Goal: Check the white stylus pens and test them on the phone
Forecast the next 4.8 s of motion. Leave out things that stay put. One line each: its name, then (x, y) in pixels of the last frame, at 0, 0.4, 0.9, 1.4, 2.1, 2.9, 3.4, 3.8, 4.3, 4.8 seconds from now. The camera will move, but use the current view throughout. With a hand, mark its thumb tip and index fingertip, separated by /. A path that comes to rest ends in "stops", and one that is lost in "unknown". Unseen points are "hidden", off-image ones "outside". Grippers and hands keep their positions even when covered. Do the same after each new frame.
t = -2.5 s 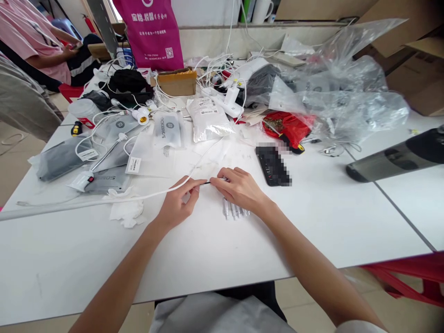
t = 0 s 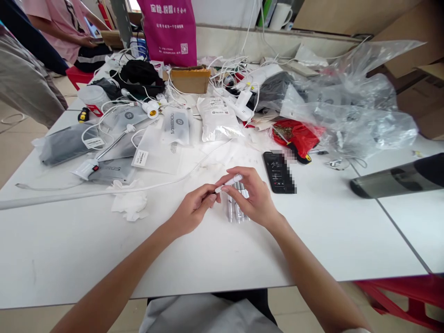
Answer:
white and grey stylus pen: (222, 187) (229, 186) (227, 186) (229, 184) (234, 182) (238, 181) (237, 181) (255, 172) (228, 184) (228, 184)
right hand: (224, 189)/(228, 172) (231, 186)/(239, 170) (234, 189)/(242, 160) (239, 187)/(246, 164) (224, 182)/(225, 183) (228, 179)/(228, 181) (227, 180)/(227, 182) (260, 166)/(240, 164) (247, 174)/(236, 177) (247, 173)/(237, 176)

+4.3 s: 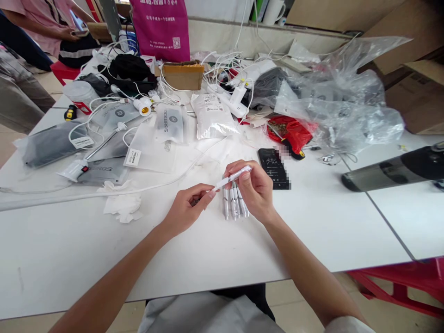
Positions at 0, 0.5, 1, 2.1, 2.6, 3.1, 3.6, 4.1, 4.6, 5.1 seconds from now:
white and grey stylus pen: (224, 182) (224, 182) (221, 183) (212, 185) (208, 186) (209, 187) (210, 189) (212, 181) (211, 180) (241, 163)
left hand: (215, 192)/(217, 196) (216, 192)/(218, 195) (214, 191)/(215, 195) (205, 188)/(208, 184) (206, 189)/(206, 185) (206, 189)/(206, 188) (206, 191)/(208, 189) (204, 184)/(200, 174) (198, 178)/(196, 178) (207, 186)/(206, 183)
right hand: (243, 172)/(231, 175) (243, 170)/(232, 174) (234, 174)/(225, 176) (211, 187)/(224, 187) (217, 187)/(214, 188) (212, 191)/(213, 188) (211, 192)/(211, 190) (217, 184)/(216, 182) (217, 184)/(216, 183) (256, 153)/(250, 158)

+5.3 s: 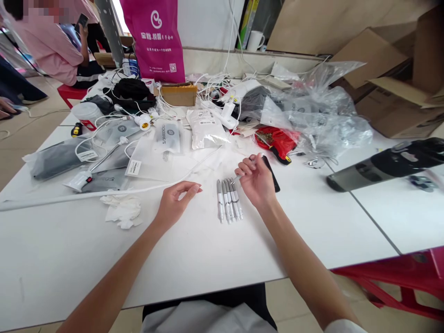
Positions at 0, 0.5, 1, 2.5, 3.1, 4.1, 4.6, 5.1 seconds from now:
white and grey stylus pen: (246, 170) (258, 176) (222, 188) (199, 208) (197, 205) (191, 206) stops
white and grey stylus pen: (219, 201) (219, 201) (219, 201) (219, 201) (219, 201) (226, 184) (209, 189) (207, 195)
left hand: (199, 187)/(200, 189) (199, 187)/(199, 192) (212, 202)/(212, 196) (194, 194)/(196, 186) (195, 195)/(197, 188) (203, 196)/(203, 190) (203, 196)/(204, 183) (193, 188)/(187, 209)
right hand: (260, 148)/(257, 161) (273, 154)/(268, 172) (244, 169)/(235, 186) (209, 193)/(218, 188) (212, 191)/(224, 190) (227, 176)/(225, 178) (210, 193)/(211, 196) (204, 199)/(207, 193)

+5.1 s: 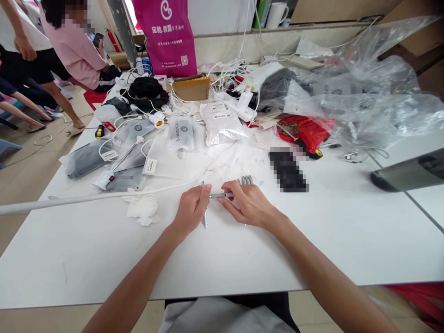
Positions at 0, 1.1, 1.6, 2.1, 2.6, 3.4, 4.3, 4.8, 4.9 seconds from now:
white and grey stylus pen: (223, 195) (222, 189) (220, 186) (222, 179) (223, 178) (221, 185) (236, 184) (236, 183) (234, 186)
left hand: (209, 187)/(202, 208) (220, 195)/(221, 188) (213, 192)/(221, 187) (206, 186)/(212, 182) (204, 186)/(210, 181) (213, 191)/(216, 191) (223, 196)/(229, 197) (224, 198)/(229, 192) (225, 198)/(228, 196)
right hand: (220, 199)/(223, 192) (223, 193)/(221, 188) (232, 186)/(222, 184) (247, 179)/(231, 177) (249, 178)/(233, 175) (230, 190)/(225, 182) (248, 178)/(256, 165) (245, 179)/(252, 166) (242, 182)/(247, 169)

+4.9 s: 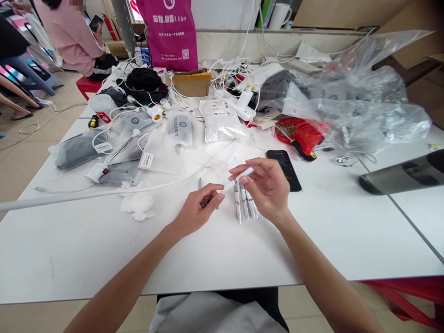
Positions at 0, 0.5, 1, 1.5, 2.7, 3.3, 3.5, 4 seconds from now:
white and grey stylus pen: (232, 183) (267, 158) (279, 163) (234, 182) (243, 178) (229, 184) (226, 184) (223, 186)
left hand: (222, 195)/(225, 194) (219, 190)/(219, 193) (216, 186)/(215, 189) (218, 190)/(217, 190) (221, 193)/(220, 196) (220, 194)/(221, 193) (218, 194)/(221, 190) (220, 193)/(220, 188)
right hand: (241, 179)/(247, 167) (267, 158)/(264, 149) (270, 156)/(265, 161) (224, 183)/(225, 185) (247, 173)/(248, 173) (227, 182)/(233, 183) (224, 182)/(231, 183) (223, 186)/(220, 185)

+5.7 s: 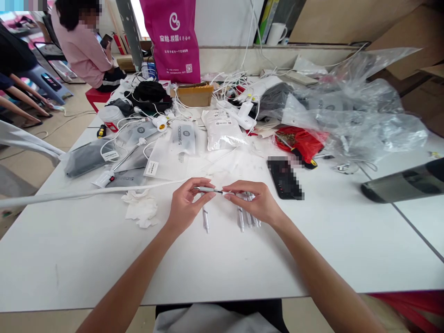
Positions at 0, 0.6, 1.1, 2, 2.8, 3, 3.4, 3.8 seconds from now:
left hand: (215, 194)/(211, 183) (207, 184)/(209, 184) (213, 187)/(214, 188) (215, 190)/(213, 188) (206, 183)/(203, 177) (203, 182)/(200, 176) (205, 182)/(202, 178) (218, 194)/(215, 191)

